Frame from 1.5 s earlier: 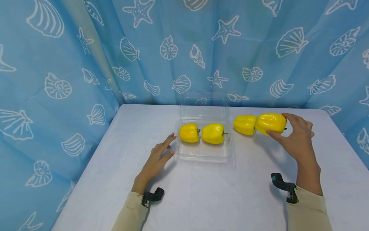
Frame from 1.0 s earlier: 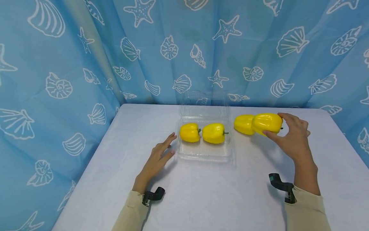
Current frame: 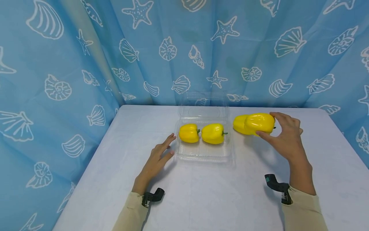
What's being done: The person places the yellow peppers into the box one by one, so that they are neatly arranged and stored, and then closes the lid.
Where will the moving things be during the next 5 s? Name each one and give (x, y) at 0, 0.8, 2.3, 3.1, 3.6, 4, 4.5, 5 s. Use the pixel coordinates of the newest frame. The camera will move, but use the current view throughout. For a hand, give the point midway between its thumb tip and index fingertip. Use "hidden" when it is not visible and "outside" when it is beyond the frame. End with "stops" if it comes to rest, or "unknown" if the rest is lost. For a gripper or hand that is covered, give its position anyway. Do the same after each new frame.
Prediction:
yellow bell pepper: (259, 124) (255, 124) (241, 125) (230, 128) (224, 130) (217, 132) (211, 134) (206, 137)
right hand: (264, 122) (260, 122) (245, 124) (234, 127) (228, 129) (222, 132) (216, 133) (211, 136)

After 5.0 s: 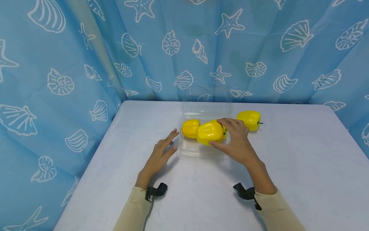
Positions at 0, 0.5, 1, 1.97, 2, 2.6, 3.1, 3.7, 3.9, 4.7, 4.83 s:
yellow bell pepper: (210, 133) (204, 136) (198, 138) (193, 139) stops
right hand: (214, 132) (209, 135) (203, 137) stops

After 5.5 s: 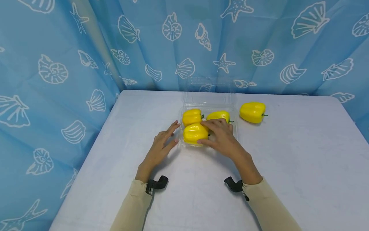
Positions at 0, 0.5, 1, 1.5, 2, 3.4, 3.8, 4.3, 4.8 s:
right hand: (201, 131) (202, 131) (212, 125) (221, 121) (236, 116) (261, 107) stops

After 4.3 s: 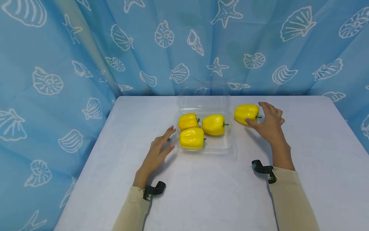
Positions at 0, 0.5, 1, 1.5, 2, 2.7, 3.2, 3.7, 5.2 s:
yellow bell pepper: (246, 114) (246, 115) (248, 115) (251, 114) (251, 113) (253, 111) (250, 113) (247, 115) (231, 124)
right hand: (253, 111) (253, 111) (254, 112) (256, 111) (257, 111) (259, 110) (256, 112) (252, 113) (237, 121)

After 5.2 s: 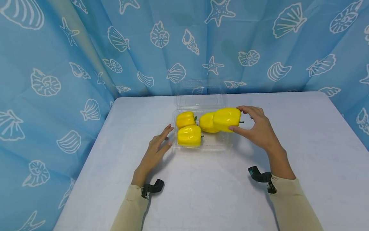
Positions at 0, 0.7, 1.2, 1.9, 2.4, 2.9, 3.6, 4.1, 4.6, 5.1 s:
yellow bell pepper: (227, 119) (220, 123) (217, 127) (215, 133) stops
right hand: (233, 117) (228, 121) (224, 124) (221, 130) (220, 131) stops

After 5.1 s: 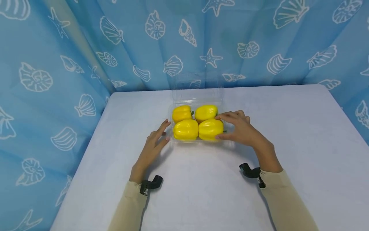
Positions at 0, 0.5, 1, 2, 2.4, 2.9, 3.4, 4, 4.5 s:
right hand: (217, 127) (219, 124) (232, 110) (229, 102) (227, 97) (224, 95) stops

